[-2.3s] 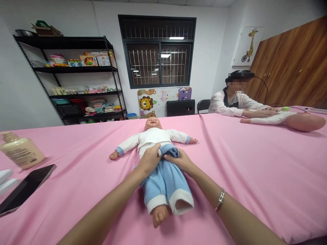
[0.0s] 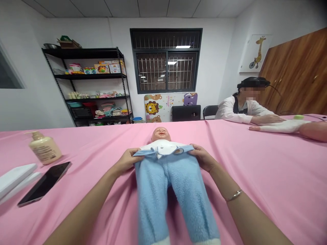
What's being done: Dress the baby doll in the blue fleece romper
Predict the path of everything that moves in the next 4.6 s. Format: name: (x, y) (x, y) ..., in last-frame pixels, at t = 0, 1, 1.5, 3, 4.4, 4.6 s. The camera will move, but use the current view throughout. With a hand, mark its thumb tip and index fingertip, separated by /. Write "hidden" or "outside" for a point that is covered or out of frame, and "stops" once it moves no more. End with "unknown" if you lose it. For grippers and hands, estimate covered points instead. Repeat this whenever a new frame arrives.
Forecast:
baby doll in white top: (165, 152) (167, 155) (166, 155) (166, 160) (164, 159) (165, 157)
blue fleece romper: (170, 184) (170, 191) (169, 185) (167, 197) hidden (169, 195)
left hand: (147, 156)/(145, 158) (149, 161)/(150, 162) (141, 152)/(138, 148) (155, 161)/(160, 154) (120, 151)/(119, 151) (118, 157)/(117, 150)
right hand: (188, 153)/(184, 150) (184, 155)/(180, 152) (184, 149)/(186, 151) (127, 138)/(125, 135) unknown

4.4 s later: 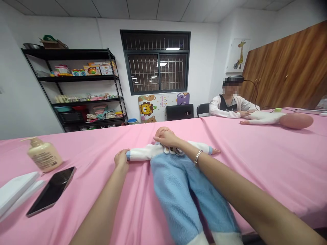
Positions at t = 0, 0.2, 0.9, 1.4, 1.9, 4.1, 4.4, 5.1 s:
baby doll in white top: (170, 154) (170, 152) (168, 151) (171, 146) (171, 147) (172, 150) (170, 149) (172, 145)
blue fleece romper: hidden (184, 182) (185, 175) (183, 174) (185, 178) (182, 179) (178, 177) (182, 171)
left hand: (127, 150)/(125, 150) (125, 156)/(123, 149) (162, 135)/(162, 132) (186, 141)/(190, 136) (192, 142)/(195, 134) (177, 134)/(173, 129) (166, 135)/(165, 138) (162, 153)/(157, 159)

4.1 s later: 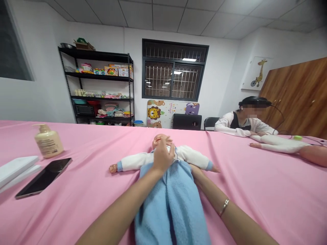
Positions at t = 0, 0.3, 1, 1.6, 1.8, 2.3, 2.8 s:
baby doll in white top: (167, 162) (166, 159) (168, 156) (168, 154) (169, 153) (168, 157) (168, 158)
blue fleece romper: (170, 197) (167, 192) (173, 187) (169, 185) (168, 184) (169, 184) (172, 184)
left hand: (174, 146)/(171, 140) (164, 144)/(162, 147) (156, 163)/(149, 168) (155, 168)/(160, 158) (150, 164)/(156, 160) (148, 162)/(149, 163) (152, 155)/(151, 159)

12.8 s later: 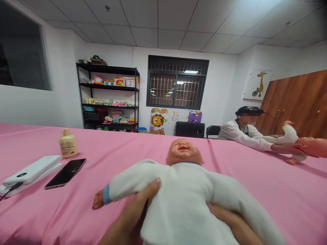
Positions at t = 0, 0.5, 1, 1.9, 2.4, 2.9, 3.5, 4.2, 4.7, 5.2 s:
baby doll in white top: hidden (167, 167) (167, 155) (167, 158) (167, 158) (167, 158) (167, 158) (166, 158) (169, 157) (169, 153)
blue fleece romper: hidden hidden hidden hidden hidden outside outside (169, 205) (165, 192) (165, 186)

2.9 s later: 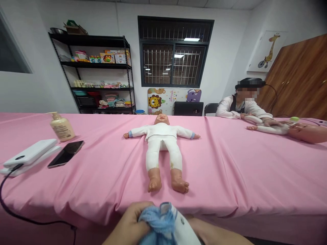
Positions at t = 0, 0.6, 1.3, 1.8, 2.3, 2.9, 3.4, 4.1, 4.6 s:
blue fleece romper: (165, 227) (166, 203) (162, 174) (159, 164) (160, 159) (159, 163) (161, 155) (162, 159) (162, 161)
left hand: (160, 222)/(154, 230) (150, 177)/(151, 175) (150, 153)/(152, 153) (154, 137)/(153, 138) (153, 135)/(153, 136) (152, 137)/(152, 136) (148, 141)/(149, 136) (160, 152)/(167, 146) (157, 147)/(161, 141)
right hand: outside/(177, 244) (169, 176)/(165, 171) (162, 154)/(153, 141) (164, 149)/(158, 141) (165, 146)/(158, 136) (165, 149)/(161, 146) (170, 133)/(170, 131) (170, 137)/(171, 131) unknown

